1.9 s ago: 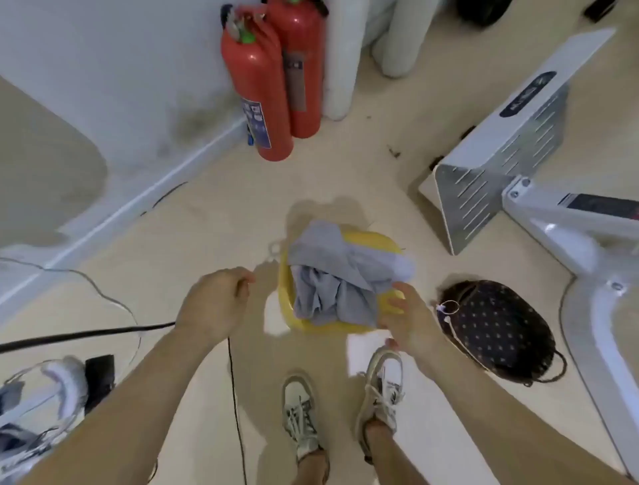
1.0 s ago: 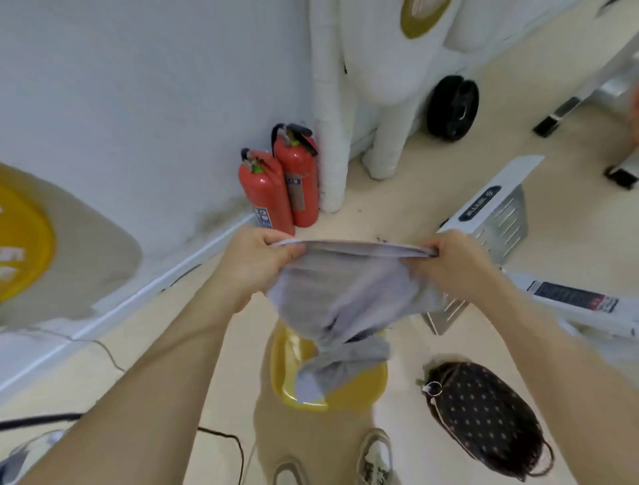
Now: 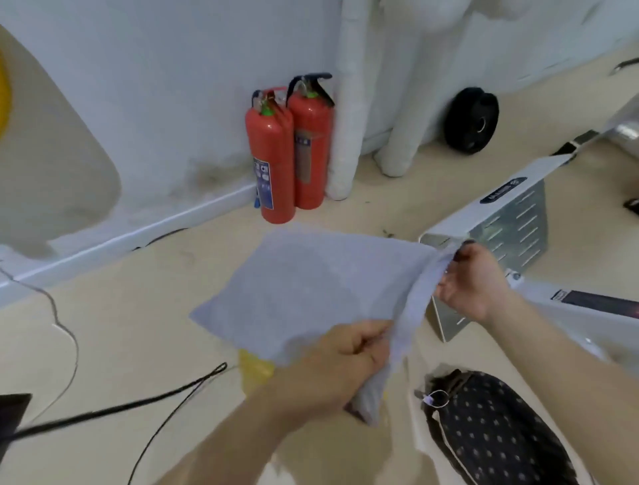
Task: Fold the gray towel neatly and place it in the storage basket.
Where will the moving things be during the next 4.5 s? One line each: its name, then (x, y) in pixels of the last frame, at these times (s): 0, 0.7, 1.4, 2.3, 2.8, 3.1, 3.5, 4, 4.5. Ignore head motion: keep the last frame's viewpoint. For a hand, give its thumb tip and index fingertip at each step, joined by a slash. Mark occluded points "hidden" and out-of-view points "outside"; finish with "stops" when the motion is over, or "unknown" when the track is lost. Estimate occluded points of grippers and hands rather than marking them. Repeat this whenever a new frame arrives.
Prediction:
gray towel: (324, 295) (322, 335) (316, 356) (315, 339) (314, 340) (318, 355) (324, 349) (324, 376) (329, 391)
left hand: (383, 336)/(405, 343) (233, 321)/(251, 315) (246, 375)/(245, 379) (249, 382)/(253, 380) (229, 363)/(226, 338) (231, 329)/(231, 302) (313, 360)/(316, 341) (324, 345)/(326, 342) (330, 351)/(339, 344)
right hand: (445, 244)/(436, 251) (313, 395)/(314, 368) (371, 400)/(366, 400) (392, 354)/(377, 363) (384, 384)/(379, 383) (406, 328)/(419, 308) (331, 370)/(330, 346) (337, 346)/(330, 349) (337, 350)/(333, 352)

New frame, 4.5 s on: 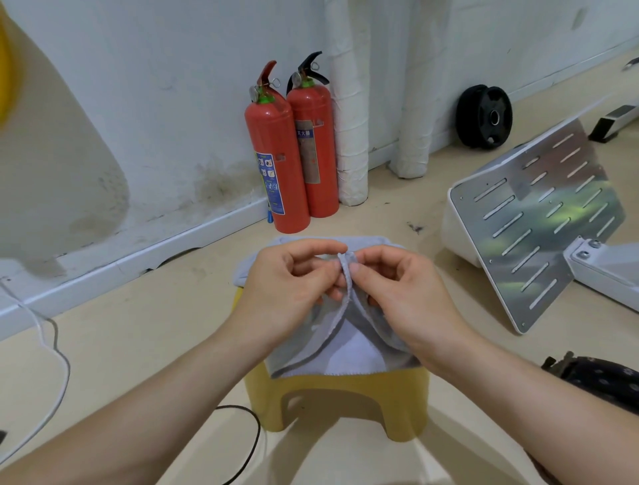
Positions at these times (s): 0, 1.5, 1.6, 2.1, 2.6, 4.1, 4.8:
gray towel: (341, 320) (286, 118) (295, 109) (329, 134) (305, 152) (342, 313) (329, 324)
left hand: (337, 264)/(349, 251) outside outside outside (107, 15)/outside (257, 225)/(256, 226) (263, 270)/(270, 263)
right hand: (347, 262)/(341, 265) (489, 97)/(474, 93) (521, 6)/(502, 5) outside (456, 51)/(439, 46) (404, 215)/(401, 213) (284, 262)/(283, 252)

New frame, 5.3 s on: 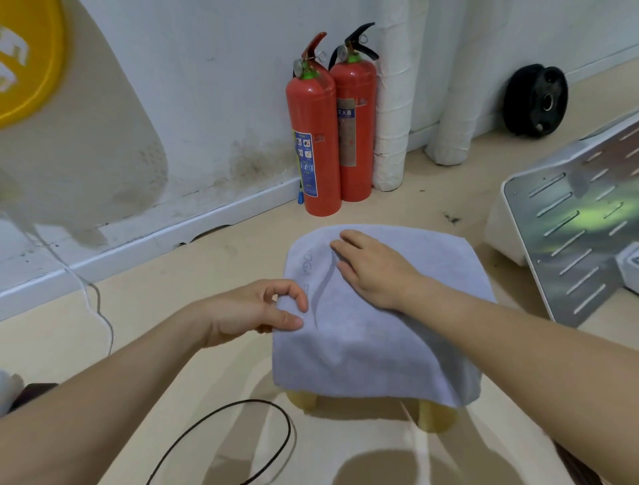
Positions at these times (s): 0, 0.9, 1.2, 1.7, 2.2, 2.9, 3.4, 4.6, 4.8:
gray towel: (374, 325) (393, 335) (390, 336) (388, 297) (379, 316) (392, 317) (430, 196) (391, 308) (390, 310)
left hand: (304, 326)/(306, 314) (313, 315)/(320, 263) (303, 317)/(287, 296) (280, 334)/(297, 330) (296, 348)/(289, 343) (264, 406)/(293, 366) (239, 163)/(251, 98) (355, 227)/(369, 217) (370, 221)/(380, 227)
right hand: (341, 259)/(338, 247) (327, 304)/(339, 307) (325, 299)/(340, 313) (283, 347)/(280, 319) (459, 312)/(476, 293) (497, 357)/(508, 345) outside (407, 197)/(443, 211) (379, 206)/(388, 227)

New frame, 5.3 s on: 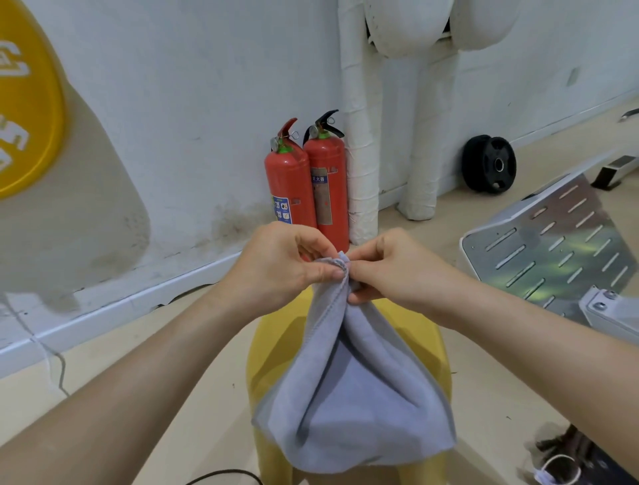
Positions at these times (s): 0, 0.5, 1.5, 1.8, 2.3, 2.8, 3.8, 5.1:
gray towel: (349, 380) (362, 381) (384, 283) (399, 329) (381, 339) (351, 351) (347, 351) (331, 317)
left hand: (345, 274)/(343, 263) (363, 260)/(334, 250) (310, 175)/(314, 139) (384, 175)/(376, 211) (273, 229)/(273, 255) (272, 318)/(276, 311) (268, 299)/(270, 307) (272, 279)/(286, 268)
right hand: (339, 264)/(328, 280) (344, 243)/(341, 264) (399, 94)/(398, 139) (341, 161)/(348, 186) (445, 331)/(445, 339) (414, 296)/(415, 298) (394, 303)/(395, 304) (368, 362)/(361, 354)

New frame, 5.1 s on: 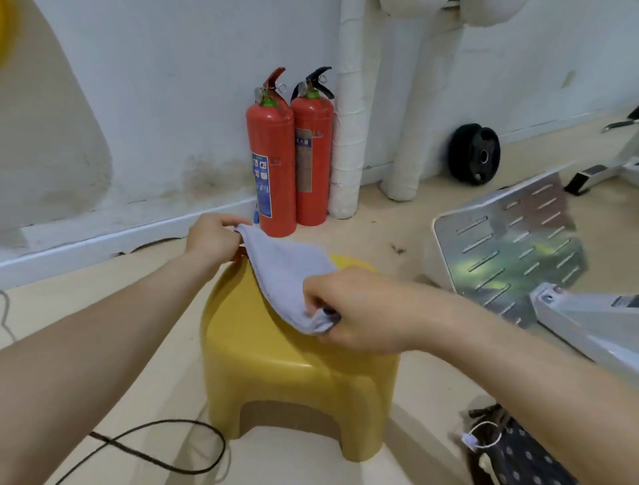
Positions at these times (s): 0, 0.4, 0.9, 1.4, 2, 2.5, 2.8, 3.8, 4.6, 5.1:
gray towel: (292, 278) (293, 294) (291, 293) (292, 297) (322, 324) (318, 304) (317, 305) (313, 300) (308, 336) (317, 330)
left hand: (237, 235)/(253, 226) (233, 258)/(262, 249) (296, 357)/(337, 324) (325, 339)/(331, 344) (332, 349)/(334, 349) (294, 275)/(306, 262) (292, 263)/(289, 265) (285, 249)/(280, 256) (271, 291)/(277, 292) (329, 357)/(345, 309)
right hand: (320, 322)/(314, 314) (300, 353)/(298, 347) (367, 372)/(322, 309) (360, 400)/(329, 339) (389, 429)/(340, 369) (328, 269)/(331, 266) (329, 266)/(329, 256) (324, 247)/(327, 249) (323, 299)/(321, 286) (332, 279)/(339, 274)

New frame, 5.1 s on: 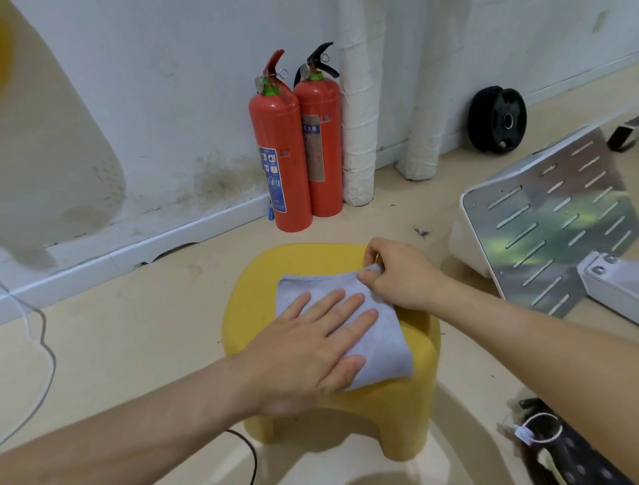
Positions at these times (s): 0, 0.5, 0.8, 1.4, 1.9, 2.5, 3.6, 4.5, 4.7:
gray towel: (347, 328) (347, 328) (333, 303) (323, 301) (337, 302) (336, 289) (347, 313) (325, 267) (369, 285)
left hand: (364, 358)/(376, 303) (341, 379)/(376, 340) (298, 302)/(316, 295) (293, 273)/(283, 253) (307, 296)/(291, 240) (303, 288)/(303, 258) (343, 292)/(342, 277) (303, 222)/(307, 237) (370, 209)/(345, 234)
right hand: (357, 270)/(364, 264) (355, 304)/(338, 286) (365, 256)/(335, 286) (368, 278)/(387, 309) (351, 282)/(352, 249) (363, 286)/(350, 261) (385, 308)/(369, 311) (333, 279)/(343, 281) (351, 283)/(354, 270)

